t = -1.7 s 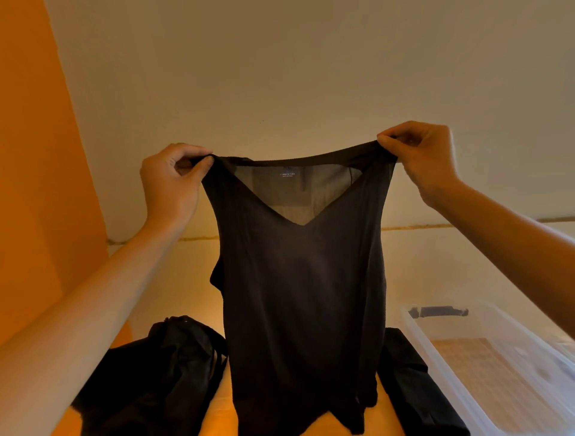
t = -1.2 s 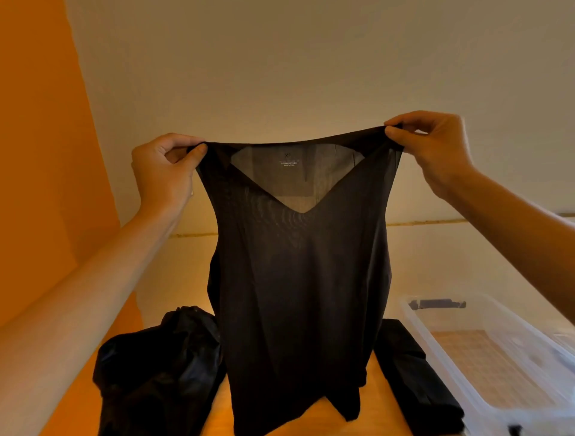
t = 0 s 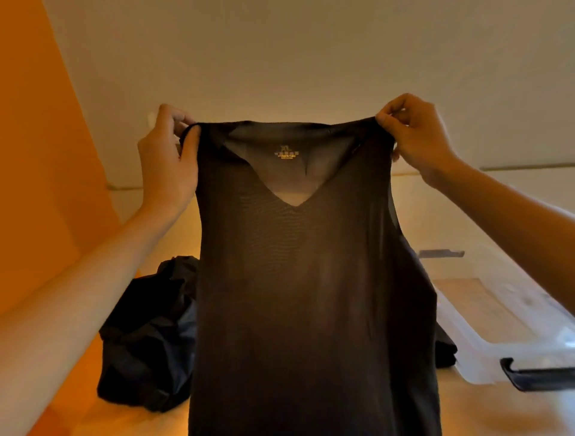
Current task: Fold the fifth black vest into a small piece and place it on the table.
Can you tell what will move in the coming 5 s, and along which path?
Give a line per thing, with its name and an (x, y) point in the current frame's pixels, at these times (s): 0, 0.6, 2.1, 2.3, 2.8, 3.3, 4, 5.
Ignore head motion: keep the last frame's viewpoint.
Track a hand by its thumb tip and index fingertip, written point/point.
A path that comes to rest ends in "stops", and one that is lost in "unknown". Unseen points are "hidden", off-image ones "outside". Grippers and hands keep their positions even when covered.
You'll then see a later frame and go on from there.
black V-neck vest: (305, 315) (302, 372) (305, 379) (304, 380) (307, 384) (309, 390) (313, 421) outside
left hand: (197, 124)/(199, 126) (252, 260)/(250, 262) (272, 347)/(260, 321) (267, 345)/(255, 321) (265, 392)/(254, 367) outside outside outside
right hand: (379, 113)/(381, 116) (337, 254)/(339, 256) (332, 330)/(345, 310) (337, 330)/(347, 309) (376, 383)/(378, 366) outside outside outside

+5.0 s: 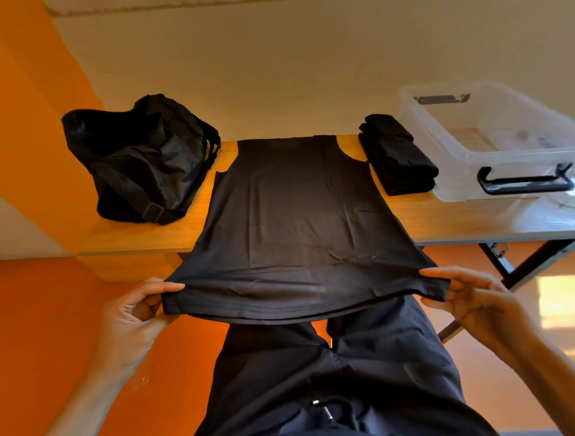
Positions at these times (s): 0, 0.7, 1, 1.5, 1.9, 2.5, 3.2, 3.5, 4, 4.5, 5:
black V-neck vest: (295, 220) (295, 214) (294, 203) (294, 187) (292, 186) (293, 186) (294, 188) (294, 185) (294, 183) (291, 184) (289, 178)
left hand: (181, 314)/(183, 292) (185, 274)/(188, 262) (185, 214)/(190, 216) (204, 157)/(202, 171) (212, 147)/(210, 155) (216, 149)/(214, 159) (222, 150)/(217, 152) (219, 147)/(215, 150) (232, 152)/(219, 140) (261, 166)/(246, 152) (274, 184)/(260, 166)
right hand: (446, 297)/(424, 280) (430, 253)/(417, 246) (413, 202)/(414, 215) (385, 154)/(396, 173) (370, 144)/(375, 152) (364, 146)/(371, 149) (363, 146)/(370, 146) (362, 141)/(369, 143) (357, 140)/(365, 128) (323, 158)/(335, 145) (315, 176)/(327, 158)

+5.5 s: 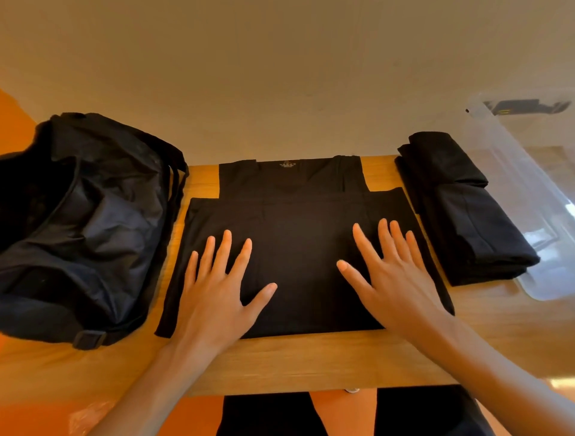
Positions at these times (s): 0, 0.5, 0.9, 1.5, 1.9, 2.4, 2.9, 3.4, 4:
black V-neck vest: (298, 256) (301, 265) (300, 262) (303, 260) (302, 254) (301, 251) (301, 244) (303, 257) (300, 257)
left hand: (271, 280)/(248, 236) (247, 149)/(240, 166) (248, 153)/(248, 155) (244, 154)/(246, 161) (248, 139)/(247, 140) (239, 126)/(244, 128) (229, 123)/(229, 124) (244, 239)/(246, 232) (243, 225)/(239, 190)
right hand: (343, 261)/(358, 218) (331, 148)/(349, 158) (337, 147)/(335, 151) (333, 154)/(335, 157) (334, 143)/(333, 146) (335, 131)/(334, 133) (345, 118)/(350, 115) (358, 229)/(360, 220) (347, 239)/(344, 218)

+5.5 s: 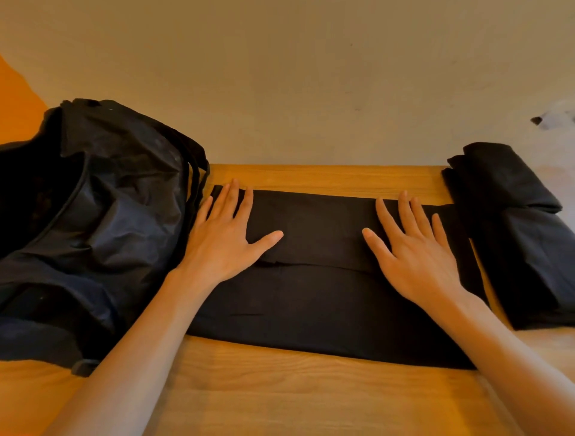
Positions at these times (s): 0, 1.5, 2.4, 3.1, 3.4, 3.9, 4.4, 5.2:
black V-neck vest: (323, 274) (353, 291) (352, 325) (354, 345) (341, 349) (330, 352) (340, 354) (330, 301)
left hand: (280, 229)/(249, 183) (306, 250)/(280, 200) outside/(230, 335) outside/(209, 346) outside/(184, 372) outside/(160, 416) (136, 373)/(141, 353) (176, 267)/(175, 268)
right hand: (368, 228)/(384, 193) (413, 311)/(436, 256) outside/(475, 406) outside/(507, 428) outside/(510, 432) unknown

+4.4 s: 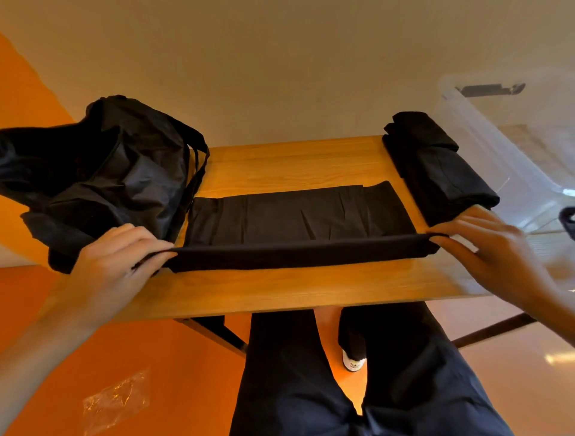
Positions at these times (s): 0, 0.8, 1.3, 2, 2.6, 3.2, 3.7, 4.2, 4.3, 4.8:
black V-neck vest: (301, 231) (298, 217) (299, 214) (291, 213) (306, 211) (301, 210) (319, 217) (323, 225) stops
left hand: (167, 254)/(169, 246) (188, 197)/(187, 198) (197, 185)/(191, 189) (264, 213)/(248, 185) (267, 210)/(253, 179) (272, 196)/(243, 169) (301, 177)/(289, 152) (311, 206)/(299, 173) (316, 203)/(305, 170) (323, 185)/(314, 156)
right hand: (442, 239)/(431, 229) (398, 181)/(400, 182) (389, 180)/(391, 176) (319, 202)/(324, 173) (353, 215)/(371, 181) (349, 220)/(359, 188) (340, 222)/(356, 183) (327, 241)/(331, 204) (323, 245)/(334, 209) (316, 253)/(321, 214)

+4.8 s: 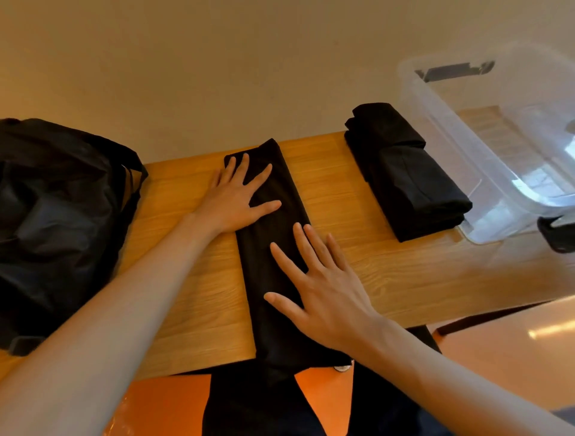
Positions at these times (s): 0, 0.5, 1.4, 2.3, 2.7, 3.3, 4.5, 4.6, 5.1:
black V-neck vest: (279, 252) (281, 253) (281, 266) (279, 270) (275, 268) (271, 236) (271, 209) stops
left hand: (278, 201)/(268, 164) (275, 226)/(274, 188) (252, 355)/(268, 340) (259, 346)/(273, 332) (266, 324)/(270, 313) (251, 264)/(256, 251) (253, 212)/(247, 211) (255, 211)/(246, 207) (277, 278)/(263, 241)
right hand: (268, 293)/(275, 239) (280, 302)/(285, 246) (344, 330)/(324, 319) (338, 336)/(325, 316) (325, 315)/(331, 315) (310, 258)/(314, 268) (298, 215)/(306, 223) (296, 216)/(306, 223) (286, 249)/(287, 218)

